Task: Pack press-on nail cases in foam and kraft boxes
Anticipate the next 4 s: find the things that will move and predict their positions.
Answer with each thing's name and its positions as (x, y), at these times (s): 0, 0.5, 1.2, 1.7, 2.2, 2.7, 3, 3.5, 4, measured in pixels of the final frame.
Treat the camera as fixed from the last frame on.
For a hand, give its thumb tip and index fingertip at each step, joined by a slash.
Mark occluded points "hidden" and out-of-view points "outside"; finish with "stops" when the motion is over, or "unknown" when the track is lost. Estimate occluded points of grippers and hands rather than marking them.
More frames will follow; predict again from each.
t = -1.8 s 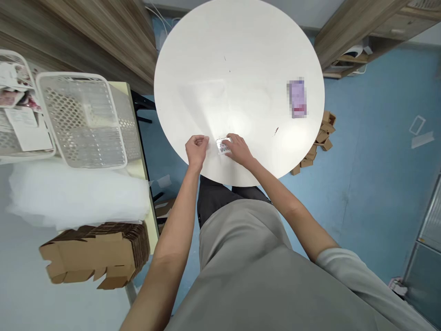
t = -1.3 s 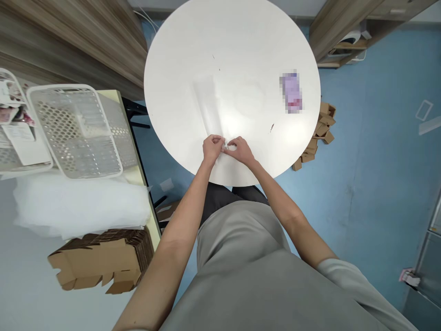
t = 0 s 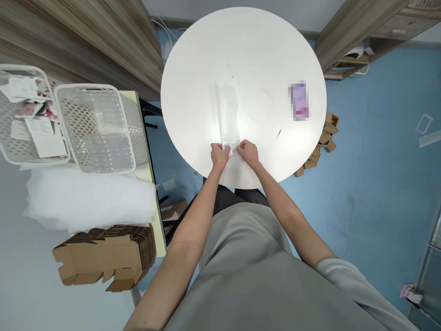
white foam wrap sheet: (229, 120) (227, 126) (232, 124) (233, 125) (231, 129) (230, 122) (230, 122) (231, 120) (230, 129)
left hand: (227, 147)/(221, 146) (225, 147)/(224, 143) (227, 147)/(224, 142) (227, 150)/(229, 144) (221, 160)/(227, 148) (224, 143)/(224, 148) (225, 140)/(222, 145) (226, 138)/(225, 131) (226, 156)/(229, 140)
right hand: (240, 148)/(239, 149) (241, 155)/(230, 139) (241, 152)/(229, 143) (241, 153)/(229, 143) (242, 153)/(231, 145) (234, 143)/(236, 149) (235, 140)/(238, 146) (232, 146)/(224, 137) (229, 156)/(226, 144)

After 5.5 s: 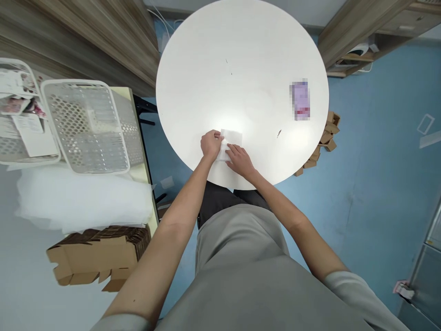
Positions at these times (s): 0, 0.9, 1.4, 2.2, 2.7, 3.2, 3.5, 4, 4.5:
white foam wrap sheet: (229, 143) (221, 139) (215, 137) (178, 93) (179, 92) (179, 98) stops
kraft cardboard mailer box: (92, 262) (92, 262) (92, 262) (92, 262) (92, 262) (92, 262) (92, 262) (104, 253) (108, 247)
left hand: (221, 137)/(221, 135) (220, 149)/(219, 142) (221, 142)/(220, 145) (185, 102)/(179, 98) (185, 99)/(177, 99) unknown
right hand: (229, 160)/(223, 153) (228, 134)/(224, 133) (224, 137)/(225, 136) (188, 98)/(193, 100) (188, 99)/(193, 100) (187, 98)/(195, 99) (196, 115)/(204, 114) (199, 187)/(207, 181) (174, 236)/(184, 223)

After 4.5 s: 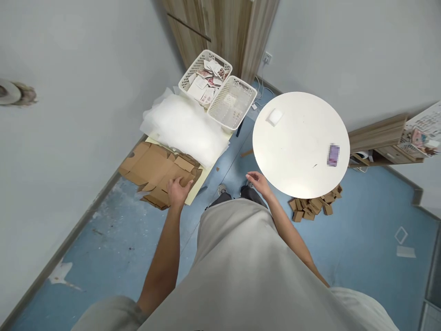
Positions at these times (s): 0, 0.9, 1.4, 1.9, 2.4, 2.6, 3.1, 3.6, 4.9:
kraft cardboard mailer box: (157, 172) (164, 170) (250, 150) (291, 149) (285, 154) (286, 155) (284, 155) stops
left hand: (190, 180)/(184, 178) (173, 186)/(177, 170) (263, 172)/(277, 162) (291, 169)/(299, 169) (282, 172)/(288, 173) (286, 174)/(286, 176) (277, 169)/(277, 156) (277, 169)/(277, 156) (278, 159)/(276, 148)
right hand: (246, 174)/(247, 175) (234, 179)/(235, 179) (286, 158)/(287, 139) (304, 162)/(313, 158) (303, 173)/(302, 172) (306, 173)/(308, 169) (299, 160)/(299, 155) (295, 156)/(297, 153) (285, 168)/(295, 157)

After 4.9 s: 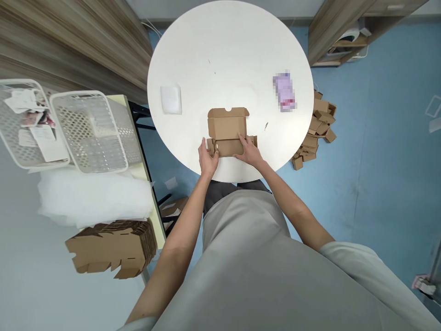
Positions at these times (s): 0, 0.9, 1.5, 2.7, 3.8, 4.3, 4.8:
white foam wrap sheet: (171, 99) (171, 99) (171, 99) (171, 99) (177, 102) (192, 145) (213, 154)
left hand: (218, 151)/(207, 139) (218, 153)/(217, 151) (218, 151)/(219, 150) (217, 152)/(218, 151) (184, 112)/(172, 98) (189, 148)/(189, 145) (210, 159)/(210, 155)
right hand: (234, 155)/(239, 133) (233, 160)/(236, 130) (240, 149)/(243, 133) (246, 147)/(245, 149) (236, 143)/(238, 149) (220, 143)/(223, 147) (226, 139)/(219, 148)

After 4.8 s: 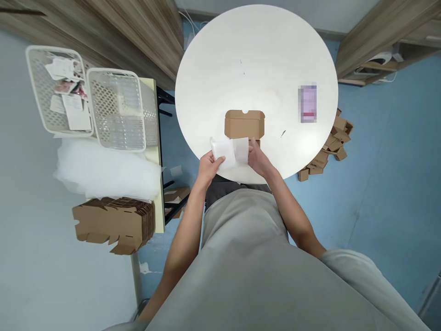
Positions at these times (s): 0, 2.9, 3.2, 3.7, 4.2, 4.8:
white foam wrap sheet: (229, 152) (243, 148) hidden hidden hidden hidden
kraft cardboard mailer box: (245, 130) (243, 142) (244, 150) (243, 153) (244, 155) (244, 151)
left hand: (226, 156)/(225, 152) (226, 136)/(225, 129) (230, 159)/(230, 145) (231, 166)/(232, 160) (234, 164)/(234, 163) (230, 163)/(230, 156)
right hand: (246, 139)/(235, 146) (254, 138)/(257, 127) (252, 160)/(257, 142) (257, 164)/(256, 160) (256, 165)/(255, 166) (256, 163)/(257, 158)

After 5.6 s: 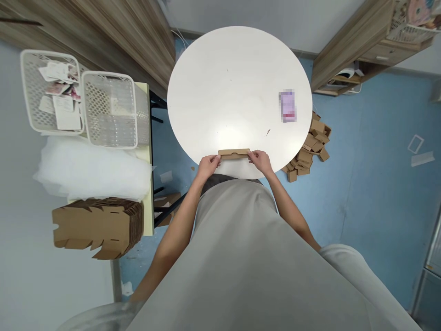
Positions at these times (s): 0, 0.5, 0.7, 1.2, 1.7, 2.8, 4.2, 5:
kraft cardboard mailer box: (234, 154) (234, 153) (234, 154) (234, 152) (234, 153) (247, 180) (359, 173) (346, 172)
left hand: (221, 153)/(221, 159) (222, 152)/(220, 156) (220, 155)/(219, 155) (221, 157)/(218, 148) (219, 155)/(218, 148) (235, 178)/(233, 171) (338, 176)/(333, 168) (313, 180)/(311, 178)
right hand: (247, 149)/(249, 158) (247, 151)/(250, 155) (247, 152)/(250, 155) (246, 153)/(249, 146) (248, 152)/(247, 145) (256, 186)/(259, 178) (354, 182)/(349, 178) (318, 176)/(313, 174)

